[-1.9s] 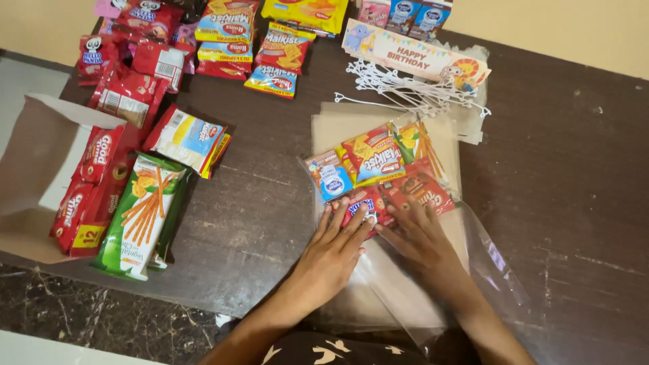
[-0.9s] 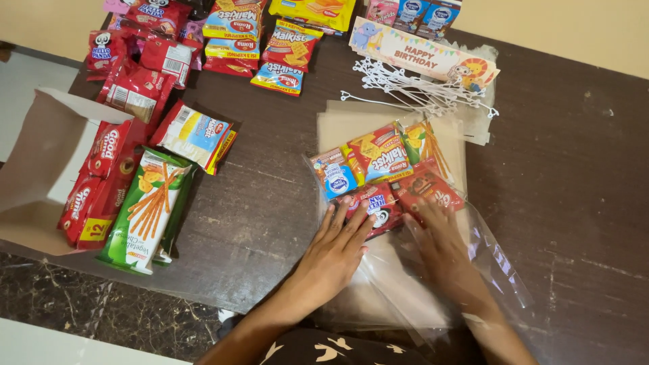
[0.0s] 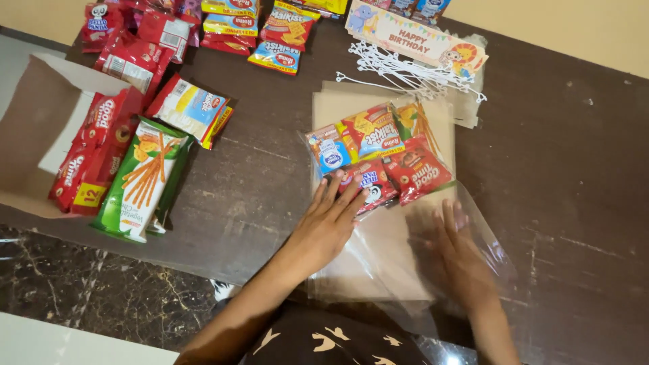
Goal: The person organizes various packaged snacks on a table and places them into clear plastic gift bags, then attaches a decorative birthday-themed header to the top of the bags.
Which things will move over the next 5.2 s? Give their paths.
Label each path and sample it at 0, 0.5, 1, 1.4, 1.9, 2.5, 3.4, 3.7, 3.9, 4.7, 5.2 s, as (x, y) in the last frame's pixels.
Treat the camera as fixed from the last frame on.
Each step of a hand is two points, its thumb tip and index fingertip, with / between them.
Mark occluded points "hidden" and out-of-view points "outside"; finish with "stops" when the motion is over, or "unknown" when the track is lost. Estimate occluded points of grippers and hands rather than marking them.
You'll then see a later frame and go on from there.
clear plastic gift bag filled with snacks: (393, 187) (391, 187) (395, 191) (393, 181) (395, 185) (443, 136) (417, 94) (430, 97) (421, 100) (394, 151) (393, 161)
left hand: (354, 222)/(366, 192) (365, 266)/(374, 231) (353, 271)/(356, 257) (451, 201)/(462, 198) (469, 193)/(464, 191) (514, 77)/(503, 81) outside outside/(351, 1) outside/(357, 3) (315, 184)/(317, 183) (338, 192)/(332, 148)
right hand: (431, 249)/(437, 213) (482, 276)/(494, 273) (542, 297)/(532, 275) (519, 262)/(519, 250) (519, 254)/(542, 241) (457, 251)/(458, 231) (559, 109)/(563, 118) (601, 74)/(609, 83) (585, 66)/(593, 71) (461, 225)/(466, 218) (471, 215)/(475, 203)

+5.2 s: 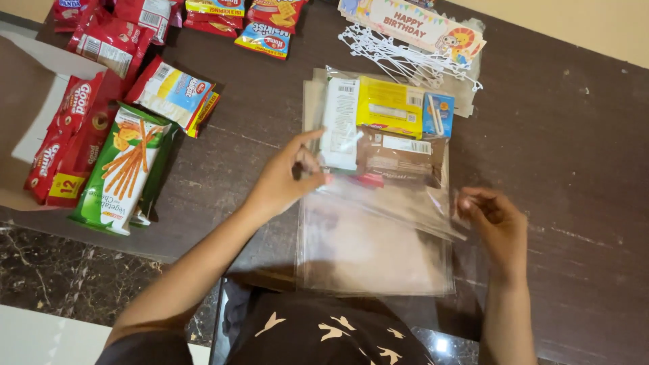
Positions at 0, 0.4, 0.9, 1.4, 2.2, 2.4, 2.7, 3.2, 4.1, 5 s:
left hand: (328, 179)/(322, 133) (316, 243)/(327, 231) (304, 222)/(304, 234) (302, 213)/(290, 229) (303, 213)/(288, 225) (304, 212)/(286, 224) (303, 216)/(312, 204) (354, 278)/(340, 225) (356, 279)/(349, 231) (360, 292)/(363, 236)
right hand: (463, 203)/(467, 190) (438, 267)/(437, 257) (438, 251)/(440, 243) (433, 244)/(442, 231) (429, 249)/(428, 236) (426, 250)/(428, 238) (424, 250)/(431, 240) (417, 247)/(425, 239) (422, 247)/(419, 244) (398, 278)/(370, 246)

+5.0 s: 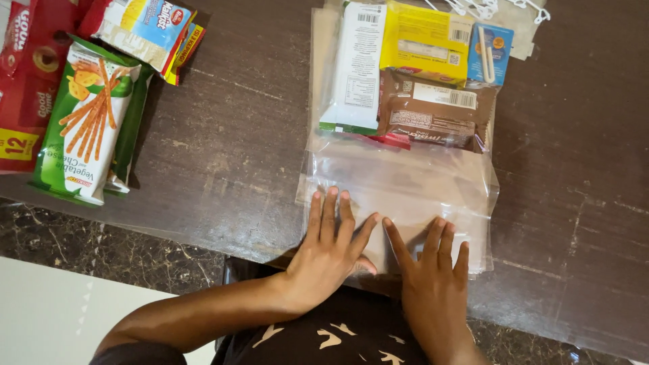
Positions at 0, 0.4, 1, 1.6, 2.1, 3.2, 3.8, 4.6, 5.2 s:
left hand: (374, 273)/(382, 212) (369, 271)/(368, 213) (331, 255)/(327, 209) (300, 241)/(301, 206) (293, 236)/(297, 206) (300, 208)/(310, 186) (302, 172)/(310, 166) (307, 159)/(307, 154) (307, 159)/(315, 148)
right hand: (421, 260)/(389, 222) (439, 265)/(403, 227) (473, 285)/(445, 233) (478, 291)/(463, 239) (461, 251)/(460, 250) (462, 224)/(461, 206) (485, 203)/(486, 194) (487, 192)/(493, 187) (489, 193)/(488, 174)

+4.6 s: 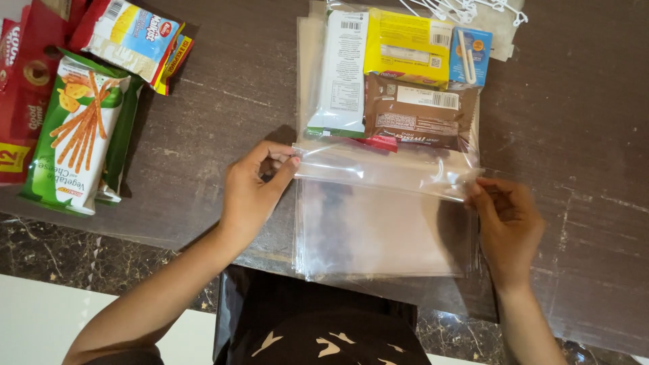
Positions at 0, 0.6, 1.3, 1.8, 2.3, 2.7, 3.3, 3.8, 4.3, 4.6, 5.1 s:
clear plastic gift bag filled with snacks: (393, 99) (393, 99) (395, 99) (398, 101) (419, 78) outside (431, 20) (430, 19) (430, 10) (427, 8) outside
left hand: (295, 162)/(295, 157) (296, 162)/(303, 151) (288, 173)/(310, 144) (293, 162)/(311, 151) (304, 54)/(317, 68) outside outside outside outside outside outside
right hand: (473, 189)/(479, 184) (475, 190)/(474, 172) (480, 195)/(473, 170) (493, 189)/(479, 172) (577, 98)/(571, 91) outside outside outside outside outside outside

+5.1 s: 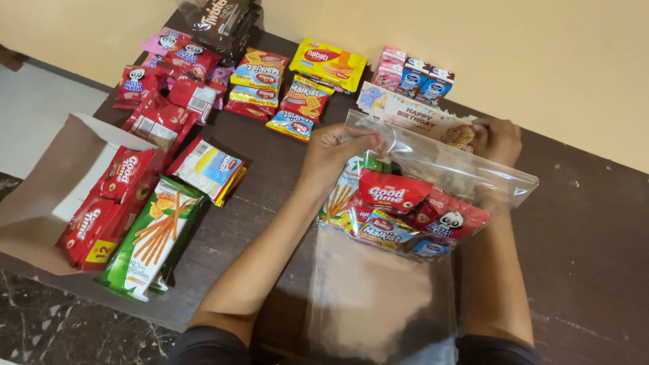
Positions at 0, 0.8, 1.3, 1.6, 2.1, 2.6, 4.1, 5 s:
clear plastic gift bag filled with snacks: (411, 193) (411, 200) (407, 207) stops
Happy Birthday header card: (418, 118) (406, 63) (323, 119) (344, 116) (405, 133) (432, 142) (442, 148) (441, 157)
left hand: (380, 139)/(376, 129) (380, 148)/(377, 141) (371, 147)/(363, 123) (377, 147)/(373, 132) (374, 145)/(372, 133) (371, 145)/(365, 141) (352, 135)/(361, 124) (343, 126)/(347, 117)
right hand: (475, 123)/(476, 121) (464, 127)/(467, 112) (403, 151)/(401, 124) (430, 153)/(428, 128) (490, 165)/(485, 150) (510, 182)/(508, 162) (517, 181)/(536, 168) (521, 186)/(538, 176)

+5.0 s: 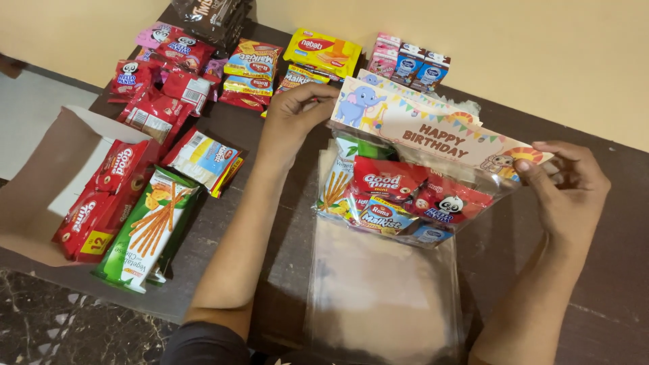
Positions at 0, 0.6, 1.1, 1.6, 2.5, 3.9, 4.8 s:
Happy Birthday header card: (438, 132) (438, 133) (438, 131) (439, 128) (440, 136) (441, 136) (436, 145)
white plastic handle tie: hidden hidden hidden hidden hidden (639, 144) (380, 131)
left hand: (338, 104)/(341, 95) (338, 105)/(342, 99) (341, 102)/(342, 100) (350, 101)/(341, 99) (380, 121)/(365, 101) (382, 116)/(375, 101) (390, 122)/(388, 111)
right hand: (521, 161)/(539, 149) (523, 157)/(540, 143) (523, 155)/(540, 142) (524, 153)/(541, 141) (523, 155)/(540, 144) (601, 161)/(619, 162) (436, 125)/(439, 111)

